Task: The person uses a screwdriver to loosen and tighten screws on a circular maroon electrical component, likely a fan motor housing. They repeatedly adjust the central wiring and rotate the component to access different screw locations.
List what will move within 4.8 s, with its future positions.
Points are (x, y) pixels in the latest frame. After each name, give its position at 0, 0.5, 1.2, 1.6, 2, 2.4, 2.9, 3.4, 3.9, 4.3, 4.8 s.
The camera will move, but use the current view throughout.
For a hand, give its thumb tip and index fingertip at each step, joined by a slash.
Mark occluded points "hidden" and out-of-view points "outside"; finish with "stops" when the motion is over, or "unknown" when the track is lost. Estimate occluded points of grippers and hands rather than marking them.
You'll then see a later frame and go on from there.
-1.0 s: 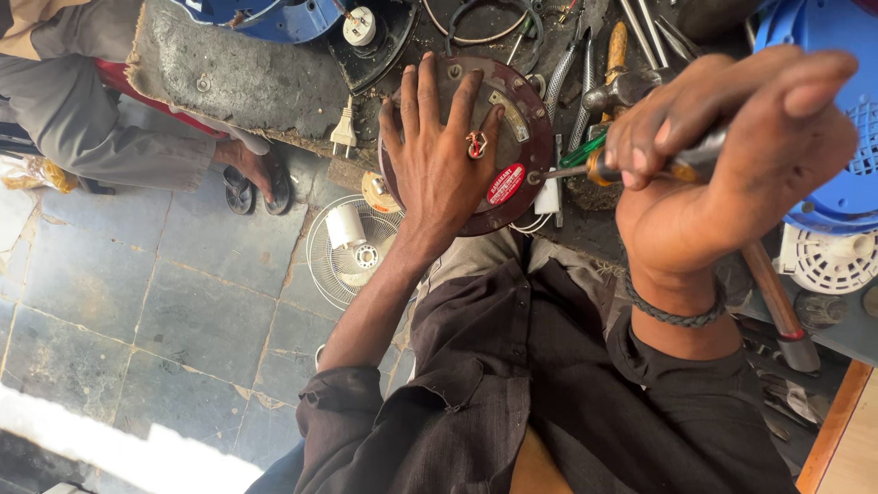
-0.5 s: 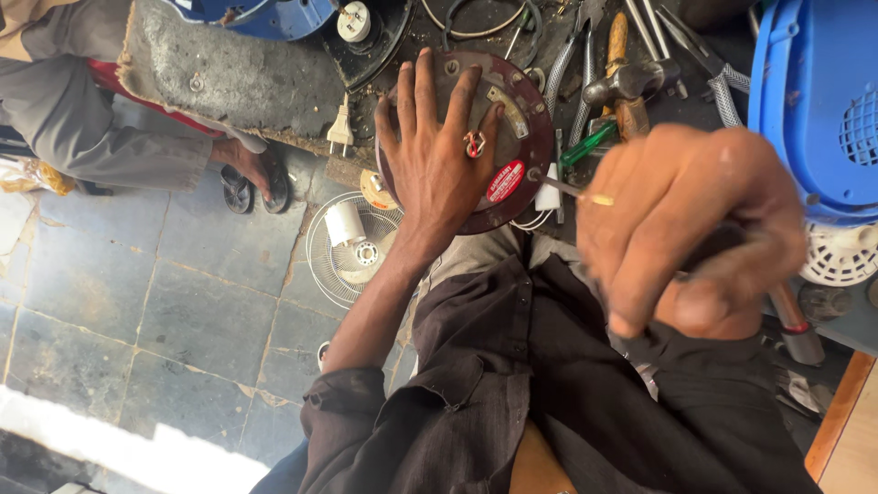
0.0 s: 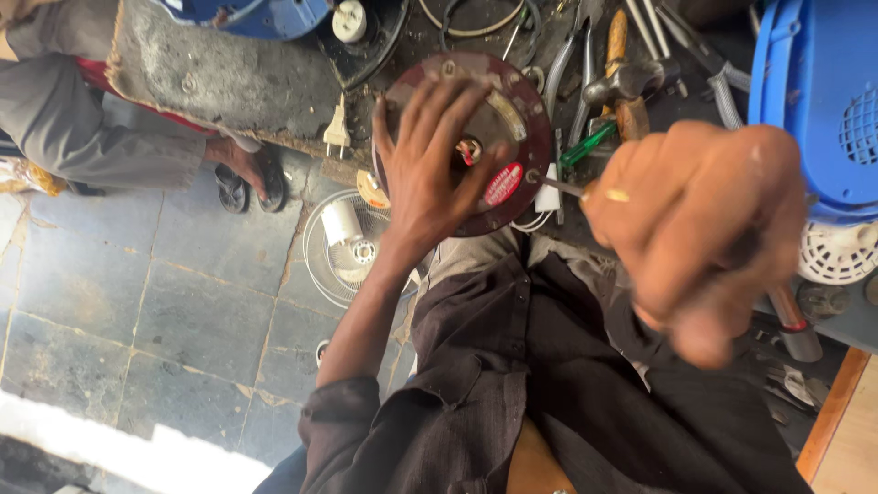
screwdriver with black and yellow handle: (582, 193) (598, 193) (590, 195) (603, 177) (598, 200) (586, 171) (605, 184) (583, 172) (593, 172) (601, 182) hidden
left hand: (504, 148)/(481, 85) (483, 144)/(476, 127) (497, 155)/(471, 126) (482, 156)/(480, 128) (483, 169)/(484, 124) (472, 158)/(484, 136) (464, 165)/(493, 147) (491, 160)/(467, 138) (462, 164)/(482, 138) (476, 163)/(486, 139) (492, 176)/(515, 103)
right hand: (671, 348)/(629, 310) (694, 303)/(665, 292) (697, 358)/(645, 330) (719, 217)/(644, 228) (709, 302)/(680, 305) (680, 162)/(609, 159) (730, 288)/(669, 282) (662, 273)/(610, 267) (686, 241)/(633, 257) (732, 197)/(669, 175) (673, 311)/(654, 286)

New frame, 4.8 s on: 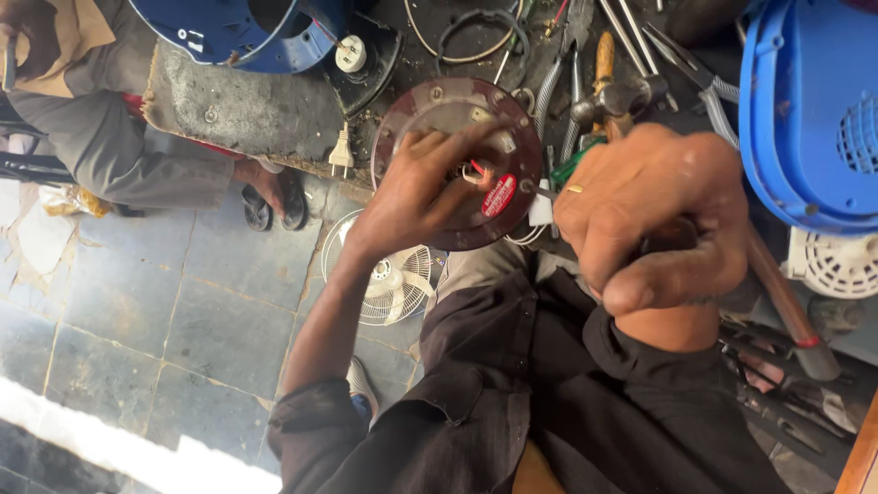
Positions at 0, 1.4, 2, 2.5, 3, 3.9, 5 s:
ball-peen hammer with light wooden handle: (619, 121) (619, 121) (619, 121) (619, 121) (619, 121) (658, 131) (561, 150)
left hand: (483, 186)/(500, 116) (471, 148)/(482, 120) (459, 133)/(451, 178) (427, 169)/(469, 180) (436, 121)/(470, 183) (413, 132)/(377, 118) (422, 116)/(399, 109)
right hand: (609, 311)/(610, 289) (767, 121)/(784, 104) (455, 249)/(481, 153) (459, 252)/(479, 162) (455, 256)/(482, 162) (650, 151)/(665, 145) (535, 192)/(547, 127)

